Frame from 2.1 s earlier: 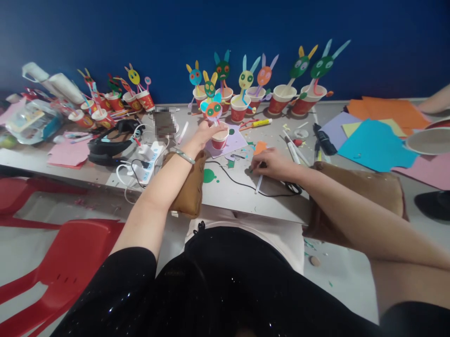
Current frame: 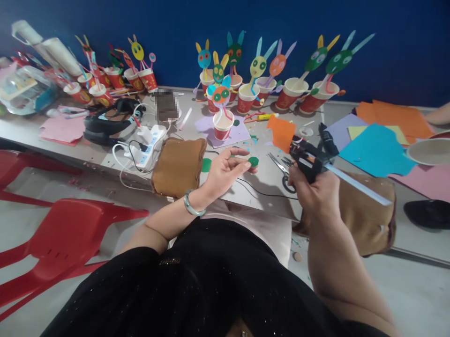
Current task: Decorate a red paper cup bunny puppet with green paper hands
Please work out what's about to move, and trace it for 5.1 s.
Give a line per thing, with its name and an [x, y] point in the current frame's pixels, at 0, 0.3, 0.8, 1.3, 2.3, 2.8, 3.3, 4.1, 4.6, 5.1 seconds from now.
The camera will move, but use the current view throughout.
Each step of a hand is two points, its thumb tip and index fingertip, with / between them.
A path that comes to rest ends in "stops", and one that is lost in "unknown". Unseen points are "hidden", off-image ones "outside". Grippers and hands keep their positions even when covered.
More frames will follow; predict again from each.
small green paper hand: [253, 161] [260, 160] [276, 151] [278, 147] [274, 150] [272, 149] [266, 148] [227, 135] [210, 143] [214, 143]
black hot glue gun: [292, 161] [301, 162] [310, 170] [327, 175] [301, 176] [299, 174] [293, 171] [258, 169] stops
small orange paper scrap: [273, 143] [276, 144] [284, 153] hidden hidden hidden hidden [249, 142] [249, 142] hidden
left hand: [257, 161]/[247, 157] [263, 158]/[253, 159] [271, 152]/[271, 148] [277, 146]/[271, 146] [273, 150]/[266, 152] [271, 150]/[264, 150] [267, 148]/[261, 149] [232, 130]/[221, 142] [218, 131]/[215, 150] [225, 140]/[214, 148]

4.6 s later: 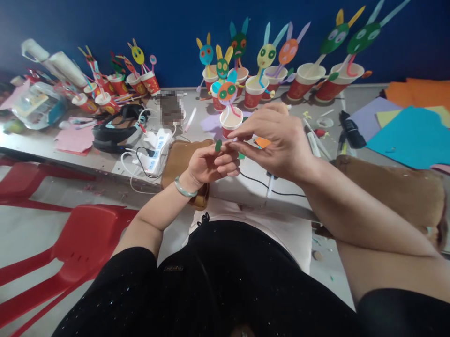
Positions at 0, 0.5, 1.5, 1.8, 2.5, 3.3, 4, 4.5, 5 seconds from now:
red paper cup puppet with orange face and blue ears: [231, 117] [231, 117] [231, 117] [229, 118] [231, 121] [233, 123] [233, 123] [232, 124] [237, 126]
small green paper hand: [219, 146] [223, 145] [230, 143] [231, 140] [234, 133] [238, 138] [238, 137] [239, 137] [226, 134]
left hand: [227, 132]/[224, 152] [235, 141]/[223, 151] [229, 141]/[221, 149] [223, 125]/[215, 121] [221, 127]/[230, 124] [225, 136]/[222, 129] [225, 136]/[218, 135] [221, 136]/[217, 136] [227, 135]/[217, 139]
right hand: [225, 141]/[226, 140] [222, 149]/[226, 153] [234, 145]/[233, 151] [235, 133]/[236, 137] [234, 133]/[238, 134] [237, 137]/[242, 138] [236, 136]/[241, 137] [242, 137]/[243, 138] [225, 144]/[228, 145]

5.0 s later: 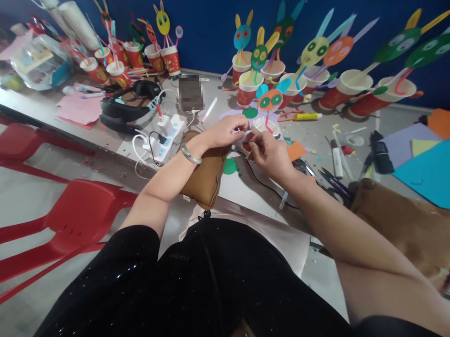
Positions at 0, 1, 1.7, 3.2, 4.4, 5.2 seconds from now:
red paper cup puppet with orange face and blue ears: [263, 126] [264, 127] [260, 123] [258, 126] [292, 130] [297, 130]
small green paper hand: [248, 133] [246, 136] [247, 133] [246, 128] [269, 126] [269, 130]
left hand: [249, 135]/[237, 136] [249, 137]/[242, 138] [251, 136]/[241, 138] [240, 131]/[239, 132] [264, 129]/[259, 129] [279, 135]/[264, 133]

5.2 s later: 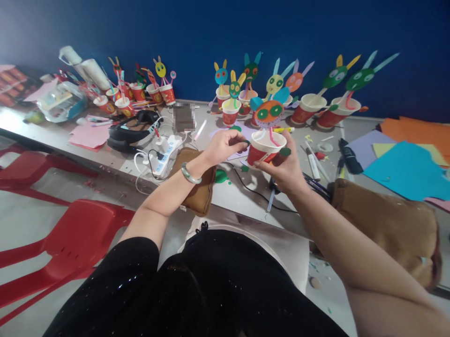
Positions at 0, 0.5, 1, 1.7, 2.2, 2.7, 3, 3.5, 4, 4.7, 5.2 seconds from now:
red paper cup puppet with orange face and blue ears: [267, 141] [267, 139] [276, 121] [285, 122] [285, 119] [284, 120] [283, 121] [284, 120] [279, 120] [284, 134] [284, 133]
small green paper hand: [247, 143] [247, 140] [253, 132] [262, 122] [263, 122] [262, 122] [262, 122] [262, 122] [258, 123] [264, 134] [263, 132]
left hand: [254, 147]/[244, 146] [248, 140]/[244, 144] [257, 125]/[254, 127] [269, 123]/[262, 126] [270, 124]/[264, 122] [270, 123]/[261, 120] [270, 121]/[259, 124] [270, 126]/[262, 119] [278, 138]/[271, 128] [275, 155]/[277, 136] [278, 153]/[280, 138]
right hand: [249, 164]/[274, 122] [251, 161]/[276, 117] [261, 144]/[286, 100] [266, 144]/[299, 96] [264, 143]/[299, 96] unknown

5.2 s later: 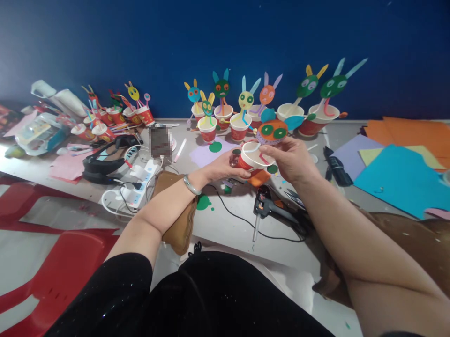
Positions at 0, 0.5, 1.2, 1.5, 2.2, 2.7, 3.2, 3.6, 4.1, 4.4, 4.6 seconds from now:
red paper cup puppet with orange face and blue ears: [257, 154] [260, 162] [260, 164] [260, 166] [260, 167] [261, 167] [261, 168] [261, 170] [260, 169] [258, 162] [259, 159]
left hand: [253, 178]/[256, 157] [249, 182]/[253, 152] [251, 186]/[252, 155] [252, 189]/[253, 155] [251, 191]/[254, 158] [251, 191]/[254, 159] [250, 191]/[254, 159] [253, 190]/[256, 159] [251, 192]/[254, 161] [253, 185]/[255, 158] [256, 182]/[255, 160]
right hand: [254, 150]/[259, 141] [253, 156]/[264, 147] [261, 157]/[263, 153] [261, 157]/[262, 152] [260, 159]/[262, 157] [260, 158]/[262, 158] [261, 159]/[265, 156] [259, 160]/[267, 163] [258, 161]/[265, 164] [254, 156]/[259, 154] [252, 153]/[258, 152]

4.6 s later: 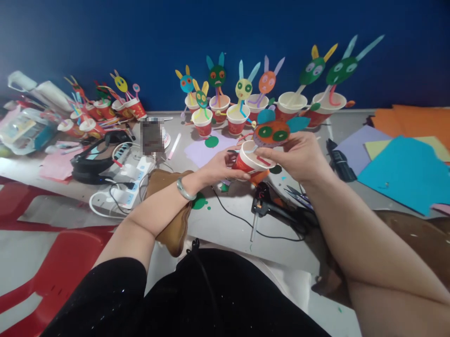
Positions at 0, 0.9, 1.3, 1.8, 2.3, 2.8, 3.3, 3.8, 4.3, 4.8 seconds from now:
left hand: [253, 181]/[253, 155] [252, 175]/[252, 157] [251, 175]/[252, 156] [251, 168]/[250, 151] [252, 171]/[253, 147] [252, 171]/[252, 156] [252, 173]/[250, 157] [253, 173]/[253, 149] [248, 155]/[243, 143] [242, 147]/[237, 148]
right hand: [249, 150]/[256, 148] [246, 150]/[253, 141] [243, 153]/[253, 141] [251, 145]/[265, 133] [248, 150]/[260, 136] [242, 153]/[254, 141] [243, 151]/[252, 142] [248, 149]/[257, 138] [250, 142]/[264, 140] [253, 145]/[262, 135]

